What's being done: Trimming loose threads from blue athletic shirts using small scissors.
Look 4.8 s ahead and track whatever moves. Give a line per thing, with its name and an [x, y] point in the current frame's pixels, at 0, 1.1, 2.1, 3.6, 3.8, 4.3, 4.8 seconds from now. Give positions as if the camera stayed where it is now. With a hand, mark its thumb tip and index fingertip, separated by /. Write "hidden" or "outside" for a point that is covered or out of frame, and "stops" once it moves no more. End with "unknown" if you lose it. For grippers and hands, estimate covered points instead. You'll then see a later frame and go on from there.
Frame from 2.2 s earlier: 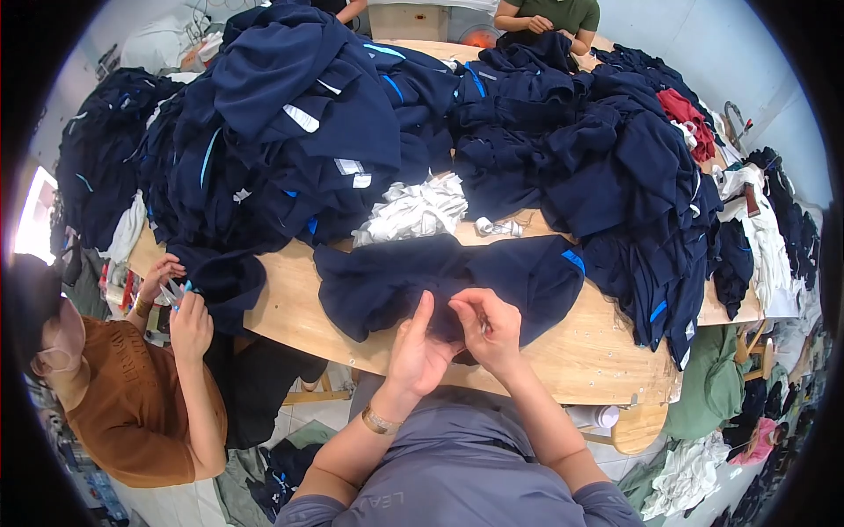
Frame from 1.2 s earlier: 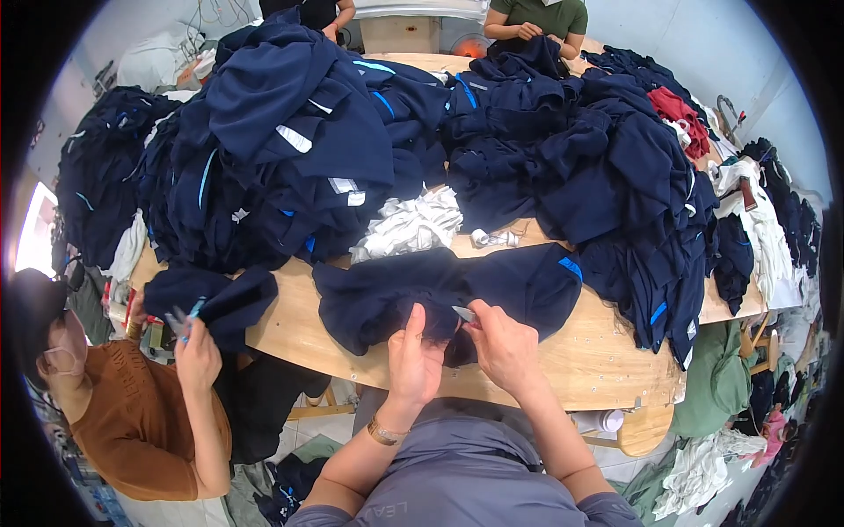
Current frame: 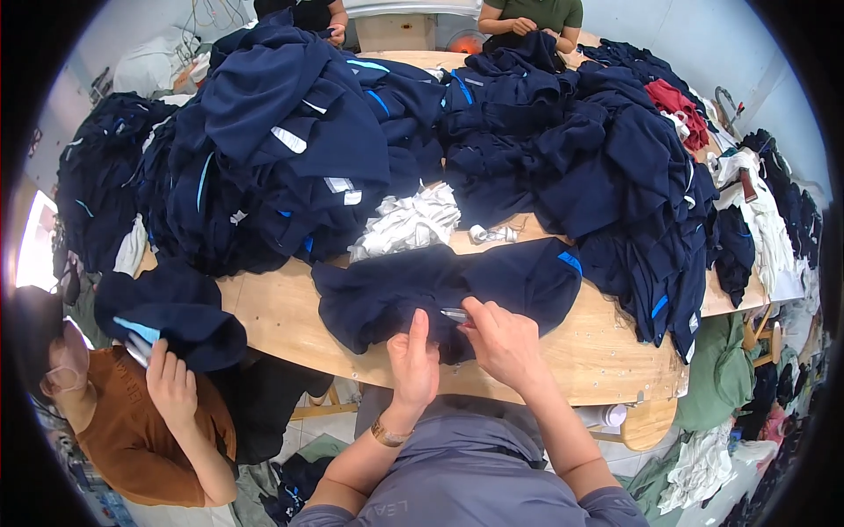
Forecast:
small red-handled thread snips: [459, 316] [451, 319] [508, 315] [460, 322] [459, 324] [503, 310] [493, 312]
left hand: [412, 316]/[437, 316] [414, 318]/[430, 349] [401, 314]/[431, 306] [414, 322]/[443, 321] [417, 321]/[438, 340] [421, 322]/[427, 357] [444, 328]/[440, 363]
right hand: [465, 327]/[468, 304] [458, 336]/[462, 315] [474, 315]/[493, 310] [454, 335]/[475, 326] [451, 335]/[477, 327] [471, 321]/[482, 316] [468, 310]/[465, 307]

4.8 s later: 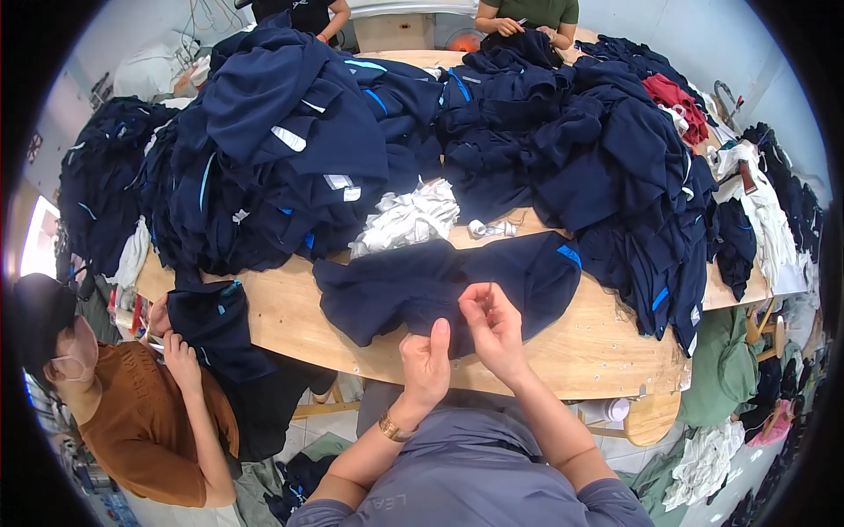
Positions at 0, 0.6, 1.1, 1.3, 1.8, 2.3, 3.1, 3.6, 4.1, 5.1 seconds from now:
navy athletic garment with blue stripe: [443, 279] [442, 277] [441, 276] [441, 277] [440, 275] [438, 275] [438, 277] [437, 277] [439, 277] [412, 286]
small red-handled thread snips: [491, 304] [485, 308] [477, 313] [508, 296] [475, 316] [466, 296] [461, 306] [457, 306] [488, 293] [459, 18]
left hand: [442, 321]/[439, 356] [425, 310]/[434, 305] [436, 310]/[440, 304] [424, 307]/[429, 308] [424, 310]/[430, 299] [412, 302]/[415, 308] [421, 310]/[428, 303] [428, 315]/[434, 308] [432, 314]/[438, 306] [381, 296]/[397, 293]
right hand: [465, 302]/[463, 299] [460, 298]/[462, 298] [451, 302]/[454, 289] [472, 294]/[475, 291] [448, 304]/[452, 300] [459, 307]/[472, 298] [455, 319]/[470, 304] [454, 318]/[470, 304] [458, 309]/[470, 293] outside/[404, 68]

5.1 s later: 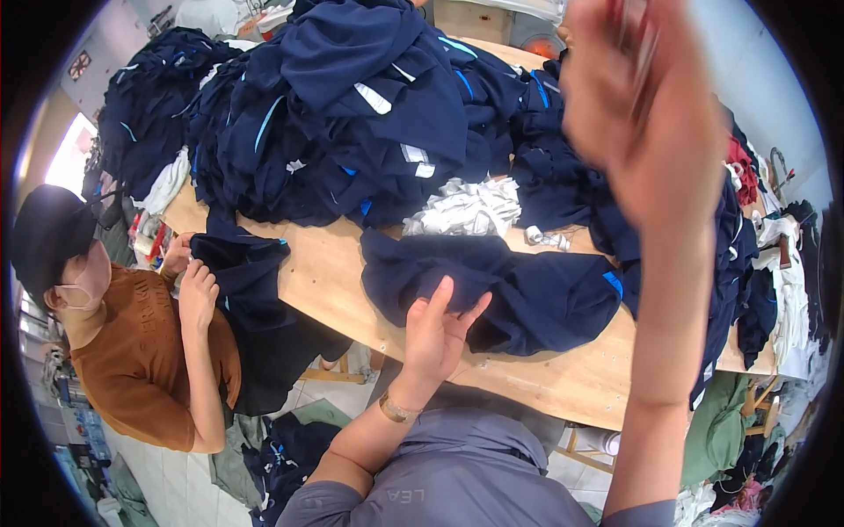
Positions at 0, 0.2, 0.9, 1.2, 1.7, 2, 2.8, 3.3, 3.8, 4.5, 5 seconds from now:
navy athletic garment with blue stripe: [477, 281] [481, 276] [490, 275] [491, 276] [495, 282] [497, 279] [493, 279] [494, 277] [490, 277] [496, 280] [497, 278]
small red-handled thread snips: [638, 53] [596, 145] [500, 299] [502, 296] [530, 283] [509, 305] [537, 384] [508, 310] [521, 307] [505, 312] [535, 319]
left hand: [443, 283]/[460, 284] [447, 279]/[466, 278] [451, 287]/[468, 284] [453, 288]/[472, 285] [461, 287]/[463, 305] [467, 293]/[476, 302] [463, 290]/[462, 286] [473, 302]/[478, 305] [456, 290]/[472, 293] stops
right hand: [632, 25]/[571, 74] [509, 265]/[519, 273] [488, 310]/[516, 306] [491, 309]/[517, 306] [504, 293]/[507, 291] [487, 307]/[509, 314] [514, 402]/[508, 393] [493, 304]/[493, 292] [513, 321]/[519, 315] [496, 323]/[519, 312] [499, 315]/[518, 307]

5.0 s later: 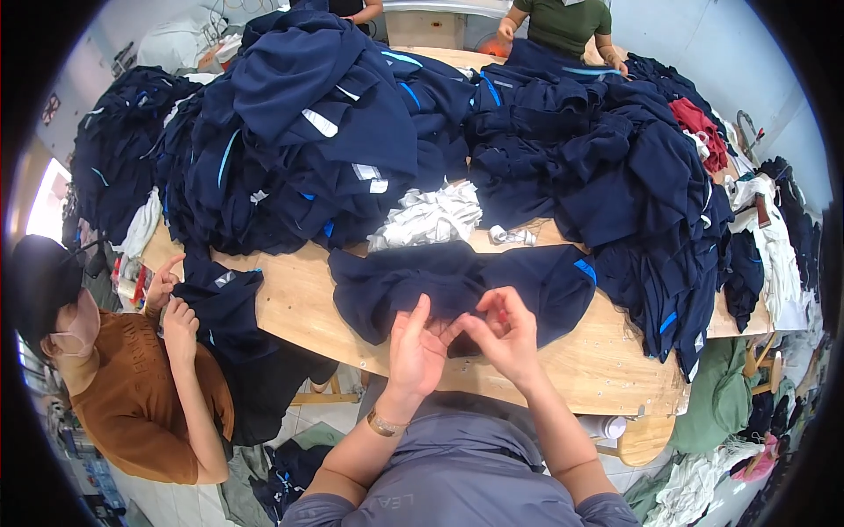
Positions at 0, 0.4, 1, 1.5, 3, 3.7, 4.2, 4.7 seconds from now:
small red-handled thread snips: [501, 316] [469, 362] [473, 354] [485, 311] [478, 320] [490, 342] [492, 315] [484, 316]
left hand: [421, 296]/[438, 298] [421, 294]/[432, 299] [436, 305]/[438, 297] [429, 302]/[441, 293] [436, 310]/[445, 305] [427, 301]/[446, 302] [436, 307]/[447, 312] [433, 307]/[442, 307]
right hand: [463, 317]/[482, 306] [449, 361]/[457, 349] [449, 364]/[450, 356] [475, 322]/[495, 318] [469, 332]/[493, 323] [466, 337]/[474, 323] [467, 322]/[468, 311] [476, 329]/[489, 321]

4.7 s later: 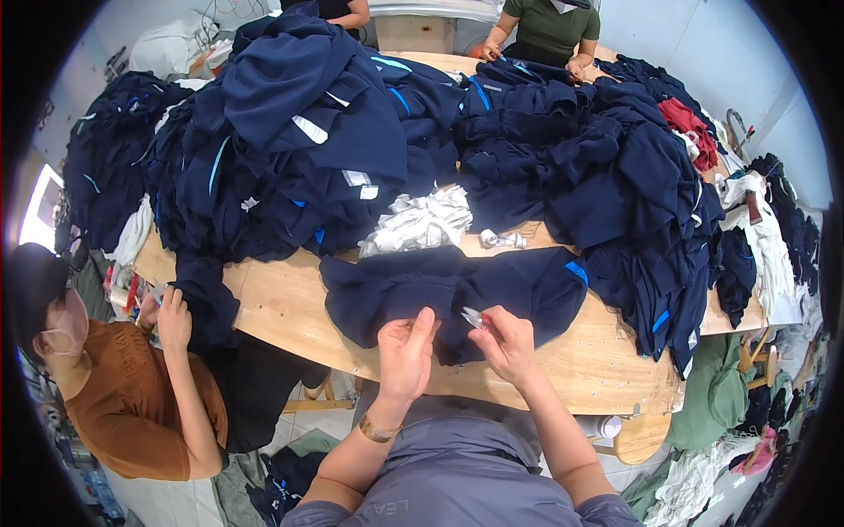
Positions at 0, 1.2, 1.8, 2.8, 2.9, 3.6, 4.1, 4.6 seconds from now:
navy athletic garment with blue stripe: [450, 285] [448, 287] [429, 288] [444, 293] stops
small red-handled thread snips: [476, 319] [477, 335] hidden [542, 299] [515, 310] [475, 354] [498, 329] [474, 379]
left hand: [425, 311]/[434, 310] [447, 326]/[434, 333] [445, 325]/[435, 337] [423, 312]/[426, 307] [417, 311]/[421, 302] [424, 309]/[442, 310] [421, 310]/[442, 308] [414, 303]/[440, 300]
right hand: [469, 332]/[482, 324] [452, 327]/[451, 313] [454, 297]/[450, 290] [505, 300]/[495, 306] [480, 311]/[478, 304] [463, 340]/[460, 321] [463, 323]/[470, 309] [449, 366]/[452, 366]

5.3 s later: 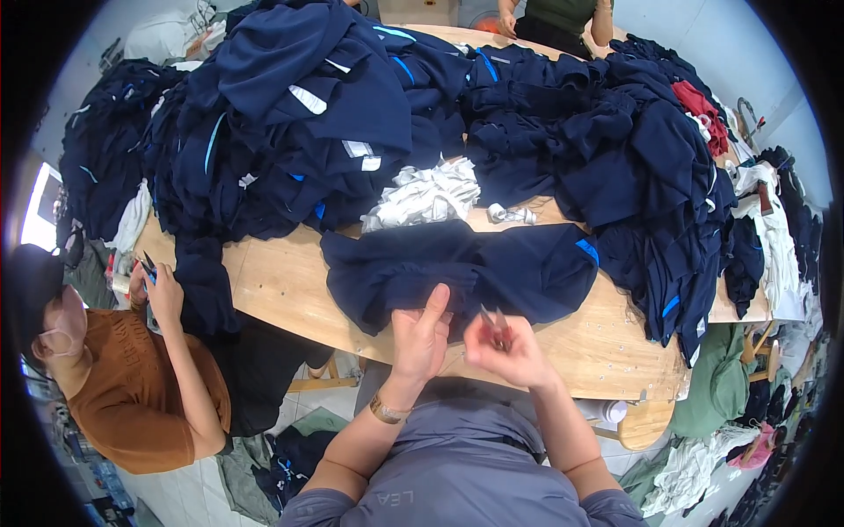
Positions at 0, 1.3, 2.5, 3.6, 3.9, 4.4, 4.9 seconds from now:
small red-handled thread snips: [497, 331] [480, 302] [474, 314] [473, 297] [496, 282] [513, 269] [505, 293]
left hand: [436, 285]/[443, 277] [442, 293]/[439, 282] [434, 289]/[436, 278] [455, 306]/[446, 298] [457, 305]/[450, 290] [456, 305]/[445, 286] [455, 304]/[444, 282]
right hand: [469, 357]/[477, 354] [467, 313]/[497, 309] [468, 324]/[494, 317] [470, 302]/[475, 291] [474, 291]/[474, 293] [484, 289]/[482, 291] [482, 283]/[482, 280]

